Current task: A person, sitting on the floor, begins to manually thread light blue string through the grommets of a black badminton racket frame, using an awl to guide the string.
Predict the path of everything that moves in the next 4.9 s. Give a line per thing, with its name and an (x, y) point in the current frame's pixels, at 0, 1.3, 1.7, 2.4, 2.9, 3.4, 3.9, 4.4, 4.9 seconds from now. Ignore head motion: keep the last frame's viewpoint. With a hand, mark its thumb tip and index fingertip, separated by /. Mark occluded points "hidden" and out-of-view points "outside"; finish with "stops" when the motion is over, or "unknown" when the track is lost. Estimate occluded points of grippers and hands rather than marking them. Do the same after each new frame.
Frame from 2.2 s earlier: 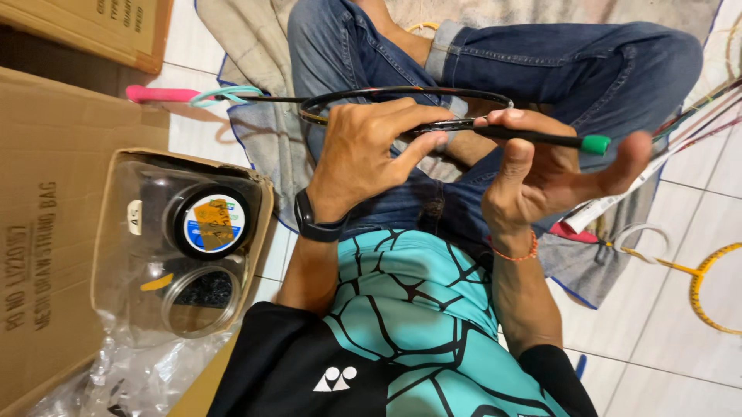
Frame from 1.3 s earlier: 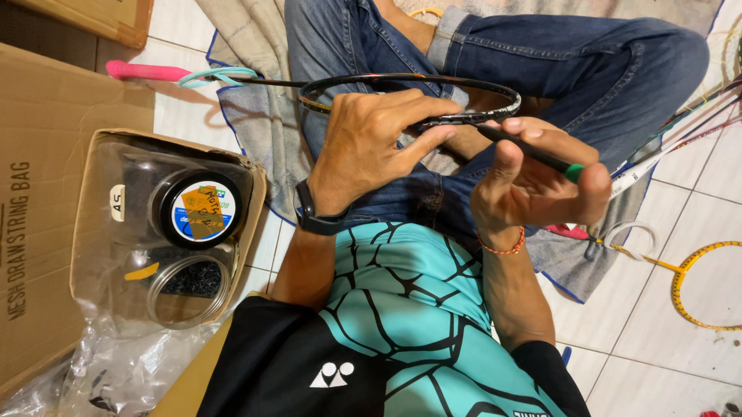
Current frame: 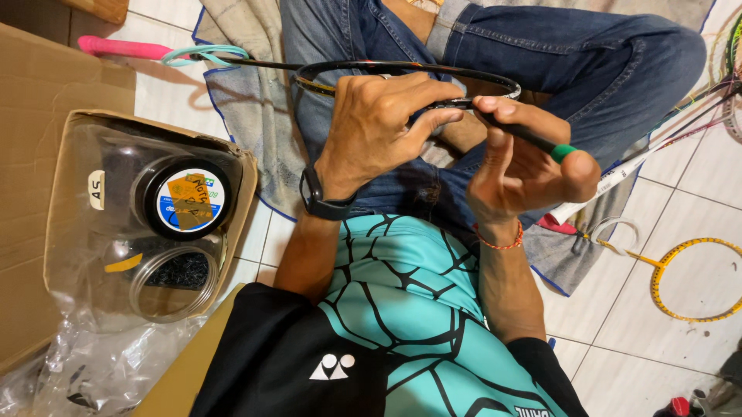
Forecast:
black badminton racket with pink grip: (330, 66) (335, 65) (328, 70) (328, 71) (337, 63) (335, 65) (332, 68) (344, 62) (348, 64)
black awl with green cap: (522, 132) (529, 148) (509, 151) (521, 142) (558, 138) (541, 138) (527, 144) (564, 131) (562, 140)
right hand: (508, 127)/(579, 153) (508, 136)/(588, 190) (490, 137)/(546, 188) (504, 133)/(569, 159) (526, 125)/(637, 170) (517, 124)/(608, 167) (508, 133)/(571, 161) (536, 124)/(654, 157) (534, 126)/(641, 167)

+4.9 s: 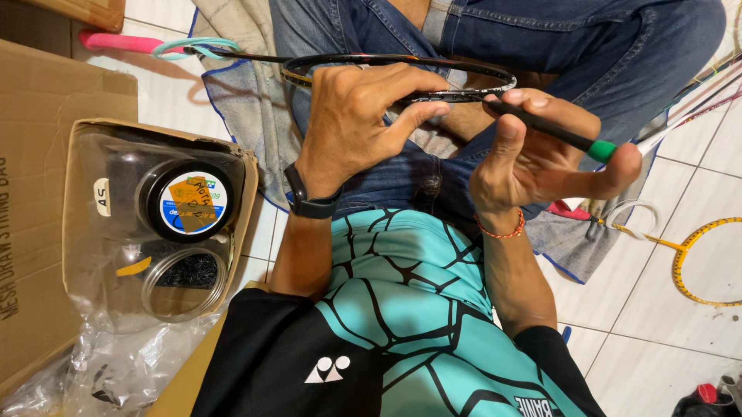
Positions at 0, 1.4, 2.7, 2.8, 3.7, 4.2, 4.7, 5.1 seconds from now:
black badminton racket with pink grip: (319, 60) (320, 57) (351, 49) (355, 45) (335, 49) stops
black awl with green cap: (547, 127) (544, 118) (504, 137) (499, 144) (488, 146) (490, 161) stops
left hand: (449, 98)/(443, 87) (452, 96)/(446, 87) (489, 107)/(486, 90) (488, 110)/(487, 92) (483, 114)/(485, 99) (481, 116)/(495, 94) stops
right hand: (519, 114)/(630, 154) (522, 118)/(632, 126) (506, 143)/(531, 145) (501, 148)/(510, 133) (500, 151)/(468, 158) (499, 148)/(465, 147) (499, 148)/(465, 147) (503, 145)/(469, 142)

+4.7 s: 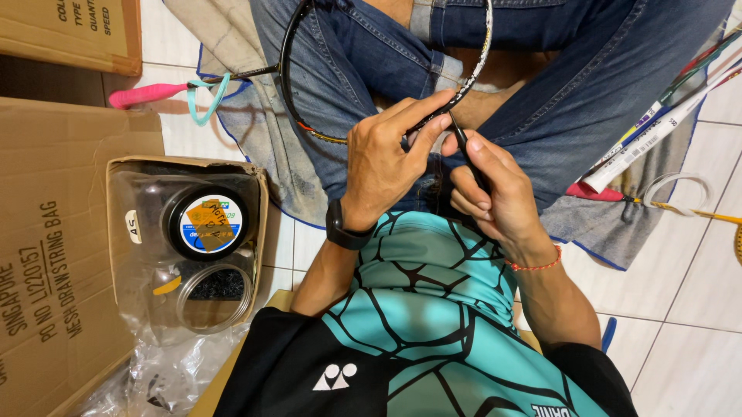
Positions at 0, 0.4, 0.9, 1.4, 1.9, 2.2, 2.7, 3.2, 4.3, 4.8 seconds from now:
black badminton racket with pink grip: (284, 73) (283, 74) (283, 74) (276, 78) (253, 71) (259, 73) (275, 73) (244, 65) (265, 79) (233, 68)
black awl with green cap: (470, 155) (472, 155) (471, 158) (453, 132) (455, 157) (457, 151) (463, 130) (449, 149) (444, 124) (456, 159)
left hand: (445, 116)/(453, 92) (444, 116)/(453, 90) (446, 118)/(453, 93) (438, 119)/(447, 98) (422, 105)/(427, 75) (428, 107)/(433, 75) (434, 110)/(447, 84) (413, 100)/(419, 64) (424, 116)/(433, 90) (418, 106)/(417, 75)
right hand: (474, 144)/(442, 146) (481, 139)/(445, 141) (477, 144)/(444, 145) (450, 137)/(445, 149) (456, 134)/(436, 157) (458, 130)/(443, 157) (464, 126)/(452, 143) (443, 133)/(419, 156) (438, 133)/(445, 135) (458, 135)/(419, 157)

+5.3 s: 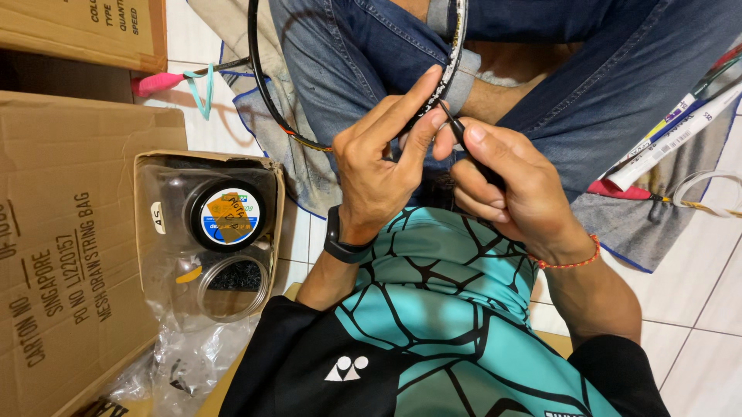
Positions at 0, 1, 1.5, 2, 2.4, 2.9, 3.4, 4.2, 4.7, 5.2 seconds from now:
black badminton racket with pink grip: (256, 67) (303, 84) (309, 94) (241, 80) (223, 79) (220, 82) (220, 83) (195, 92) (211, 89) (219, 93)
black awl with green cap: (471, 151) (517, 161) (508, 167) (401, 132) (415, 153) (411, 154) (411, 152) (425, 167) (404, 149) (405, 151)
left hand: (436, 112)/(433, 73) (481, 148)/(504, 117) (487, 152)/(500, 125) (388, 120)/(392, 89) (377, 117)/(375, 87) (379, 119)/(375, 87) (383, 122)/(378, 90) (366, 132)/(360, 98) (380, 138)/(372, 109) (388, 143)/(381, 116)
right hand: (470, 128)/(439, 157) (516, 173)/(506, 159) (509, 179)/(494, 169) (404, 130)/(397, 154) (406, 131)/(389, 158) (404, 133)/(387, 159) (411, 135)/(388, 154) (409, 170)/(389, 170) (414, 154)/(392, 182) (414, 159)/(404, 140)

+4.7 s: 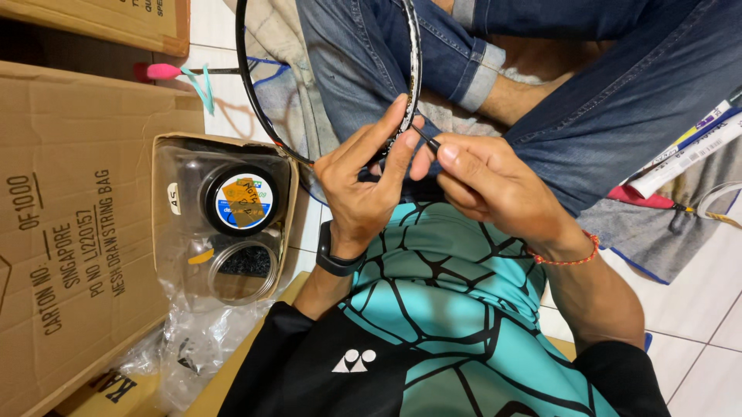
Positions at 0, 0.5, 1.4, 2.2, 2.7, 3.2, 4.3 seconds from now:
black awl with green cap: (432, 144) (433, 146) (450, 149) (445, 145) (478, 153) (444, 148) (493, 166)
left hand: (409, 131)/(404, 102) (416, 137)/(412, 109) (423, 134)/(409, 102) (419, 140)/(413, 110) (395, 135)/(383, 101) (395, 140)/(386, 105) (412, 151)/(403, 113)
right hand: (443, 149)/(417, 176) (441, 154)/(432, 135) (464, 155)/(433, 152) (439, 154)/(451, 135) (461, 154)/(444, 126) (451, 150)/(423, 131) (460, 164)/(458, 139)

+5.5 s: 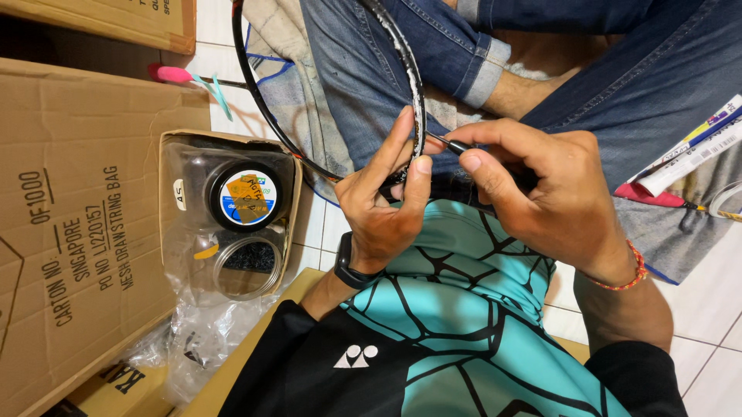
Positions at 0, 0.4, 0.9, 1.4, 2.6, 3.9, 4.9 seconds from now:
black badminton racket with pink grip: (252, 86) (265, 90) (267, 98) (332, 111) (267, 99) (268, 95) (252, 88)
black awl with green cap: (464, 151) (463, 144) (457, 161) (460, 149) (467, 148) (455, 148) (442, 138)
left hand: (420, 155)/(408, 113) (428, 155)/(429, 119) (428, 168)/(427, 134) (432, 146)/(421, 131) (411, 169)/(420, 132) (417, 163)/(422, 119) (392, 152)/(393, 111)
right hand: (463, 156)/(453, 138) (471, 147)/(470, 176) (460, 160)/(476, 143) (452, 152)/(470, 134) (457, 148)/(460, 135) (461, 153)/(442, 168) (452, 144)/(421, 149)

